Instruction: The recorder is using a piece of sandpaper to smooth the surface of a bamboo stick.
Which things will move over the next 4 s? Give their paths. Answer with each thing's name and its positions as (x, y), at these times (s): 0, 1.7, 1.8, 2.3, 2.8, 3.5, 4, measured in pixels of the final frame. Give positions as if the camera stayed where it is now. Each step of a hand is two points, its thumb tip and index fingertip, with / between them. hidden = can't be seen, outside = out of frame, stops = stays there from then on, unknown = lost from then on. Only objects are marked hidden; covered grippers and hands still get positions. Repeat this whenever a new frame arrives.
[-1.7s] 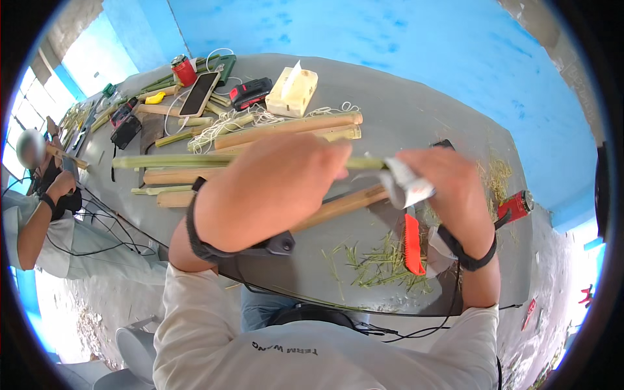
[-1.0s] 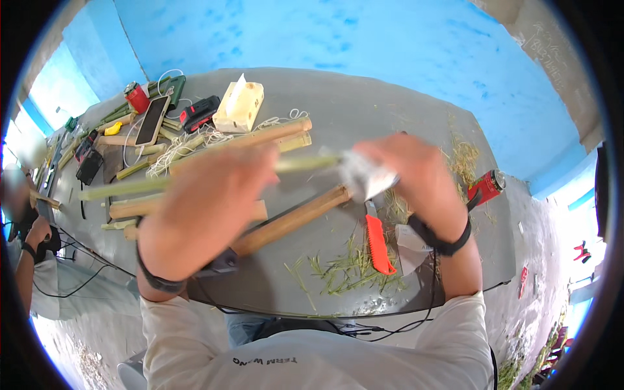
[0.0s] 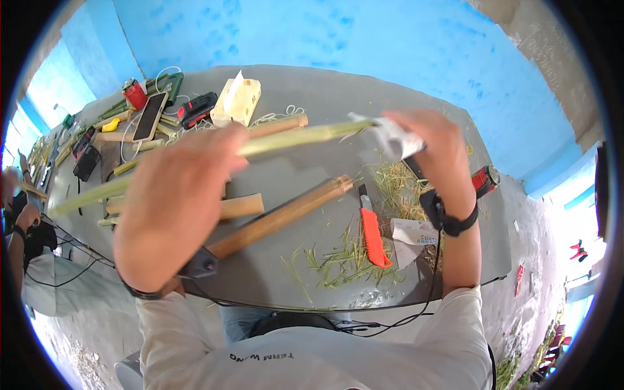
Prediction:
thin green bamboo stick: (244, 149) (244, 149) (263, 162) (253, 133) (269, 154) (248, 133) (280, 165)
white-backed sandpaper sheet: (398, 137) (383, 149) (358, 173) (403, 134) (374, 162) (398, 138) (369, 169)
left hand: (228, 161)/(223, 150) (227, 168)/(245, 146) (234, 174)/(250, 154) (224, 153)/(234, 130) (238, 167)/(248, 150) (229, 149)/(232, 131) (252, 169)/(255, 159)
right hand: (397, 147)/(383, 126) (387, 154)/(369, 133) (377, 162)/(359, 143) (403, 142)/(388, 117) (386, 154)/(368, 132) (397, 147)/(380, 123) (388, 155)/(370, 133)

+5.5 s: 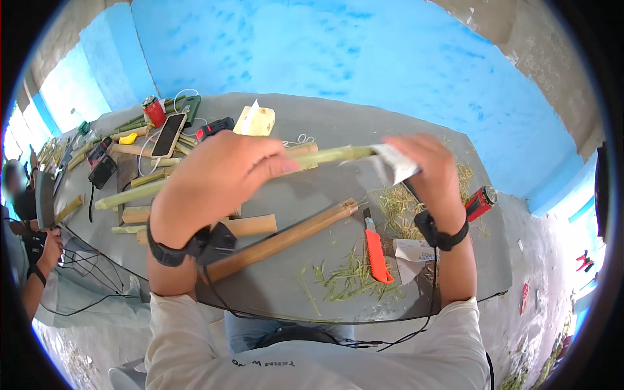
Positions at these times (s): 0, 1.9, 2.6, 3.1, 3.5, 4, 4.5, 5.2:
thin green bamboo stick: (273, 165) (284, 153) (258, 160) (249, 172) (247, 166) (246, 161) (237, 164) (229, 157)
white-backed sandpaper sheet: (398, 163) (362, 169) (359, 166) (363, 170) (381, 166) (380, 162) (373, 170) (394, 160)
left hand: (287, 171)/(271, 172) (310, 174)/(280, 164) (288, 164)/(263, 159) (315, 169)/(285, 168) (311, 166)/(285, 167) (311, 173)/(290, 160) (309, 179)/(288, 162) (285, 179)/(261, 164)
right hand: (397, 166)/(387, 145) (377, 164)/(358, 137) (375, 166)/(362, 141) (374, 169)/(358, 147) (388, 168)/(373, 143) (392, 165)/(376, 138) (385, 171)/(372, 146) (400, 162)/(389, 139)

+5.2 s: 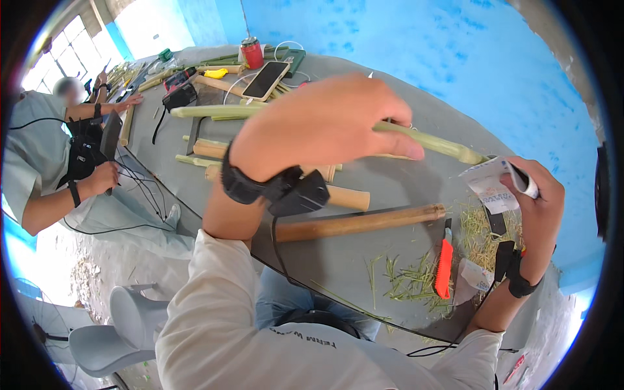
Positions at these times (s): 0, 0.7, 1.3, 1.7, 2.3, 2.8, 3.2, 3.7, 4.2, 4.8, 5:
thin green bamboo stick: (351, 120) (346, 121) (338, 123) (347, 124) (346, 122) (349, 132) (350, 134) (371, 129) (395, 151) (342, 241) (346, 258)
white-backed sandpaper sheet: (499, 183) (493, 191) (488, 195) (495, 193) (493, 188) (455, 192) (465, 192) (502, 181) (488, 186) (434, 280) (402, 279)
left hand: (416, 164)/(387, 139) (412, 163)/(381, 140) (411, 168)/(384, 144) (415, 171)/(389, 143) (416, 166)/(388, 139) (413, 166)/(390, 140) (415, 162)/(394, 136) (406, 149)/(371, 141) (429, 166)/(399, 157) (361, 262)/(358, 245) (339, 261)/(339, 252)
right hand: (503, 188)/(503, 162) (496, 195)/(500, 166) (494, 200)/(497, 171) (503, 196)/(505, 169) (497, 194)/(500, 166) (477, 195)/(473, 166) (482, 197)/(478, 165) (507, 183)/(504, 153) (497, 192)/(490, 159) (443, 286)/(440, 265) (412, 286)/(408, 272)

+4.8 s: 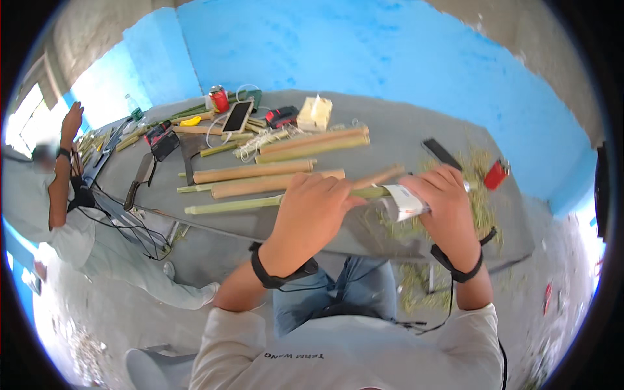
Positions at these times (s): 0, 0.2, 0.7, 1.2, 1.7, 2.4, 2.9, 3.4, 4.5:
thin green bamboo stick: (336, 196) (343, 216) (336, 221) (338, 222) (335, 221) (343, 229) (337, 232) (333, 232) (329, 235)
white-backed sandpaper sheet: (411, 199) (391, 218) (378, 222) (376, 224) (377, 223) (397, 234) (374, 240) (391, 239) (378, 243)
left hand: (355, 204)/(348, 195) (339, 221)/(337, 213) (327, 224)/(325, 217) (328, 225)/(324, 218) (330, 225)/(326, 217) (333, 234)/(330, 227) (319, 234)/(322, 228) (314, 233)/(318, 226) (307, 236)/(305, 228)
right hand: (421, 203)/(409, 183) (402, 223)/(392, 207) (379, 231)/(375, 216) (380, 231)/(376, 215) (384, 232)/(377, 214) (401, 240)/(396, 225) (391, 242)/(384, 228) (401, 240)/(397, 225) (390, 245)/(385, 229)

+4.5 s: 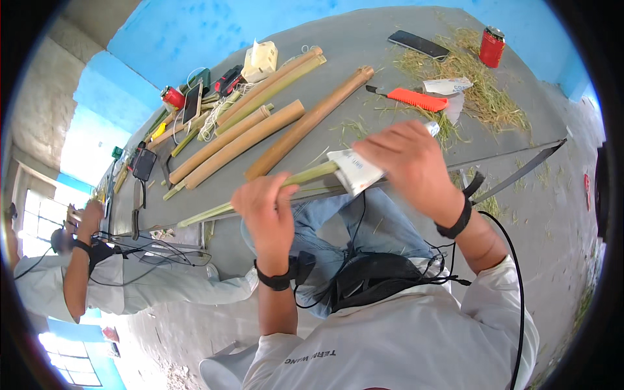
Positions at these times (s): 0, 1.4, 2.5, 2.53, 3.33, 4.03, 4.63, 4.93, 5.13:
thin green bamboo stick: (304, 176) (303, 184) (325, 157) (325, 157) (332, 154) (331, 149) (333, 157) (326, 154) (317, 160)
white-backed sandpaper sheet: (368, 166) (373, 168) (388, 137) (388, 137) (392, 139) (391, 139) (396, 143) (391, 143) (381, 159)
left hand: (285, 187)/(279, 179) (292, 192)/(293, 181) (268, 186)/(267, 175) (266, 187)/(265, 177) (300, 172)/(302, 159) (274, 175)/(273, 163) (292, 180)/(289, 170) (318, 180)/(303, 160) (352, 187)/(337, 152)
right hand: (384, 163)/(368, 145) (384, 168)/(369, 154) (392, 159)/(383, 139) (392, 158)/(382, 139) (391, 158)/(379, 138) (389, 158)/(380, 140) (392, 158)/(380, 139) (392, 157)/(379, 138) (381, 167)/(366, 145)

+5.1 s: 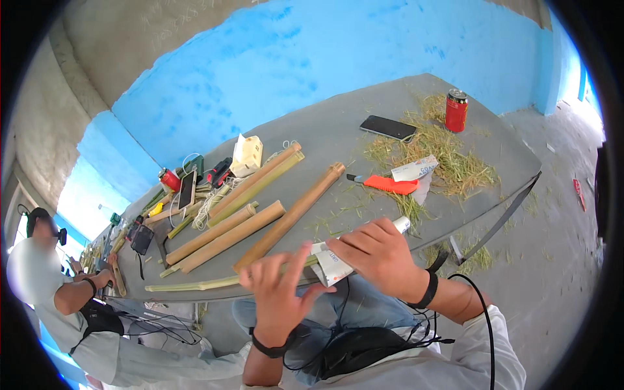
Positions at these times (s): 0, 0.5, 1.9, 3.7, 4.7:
thin green bamboo stick: (283, 269) (265, 266) (265, 266) (318, 259) (306, 255)
white-backed sandpaper sheet: (348, 253) (315, 250) (304, 202) (242, 285) (232, 291)
left hand: (325, 279)/(309, 251) (274, 268)/(270, 256) (234, 251)/(219, 231) (219, 304)/(205, 287) (240, 289)/(222, 282)
right hand: (350, 260)/(334, 244) (361, 250)/(362, 218) (304, 284)/(284, 249) (340, 255)/(372, 247) (364, 236)/(381, 226)

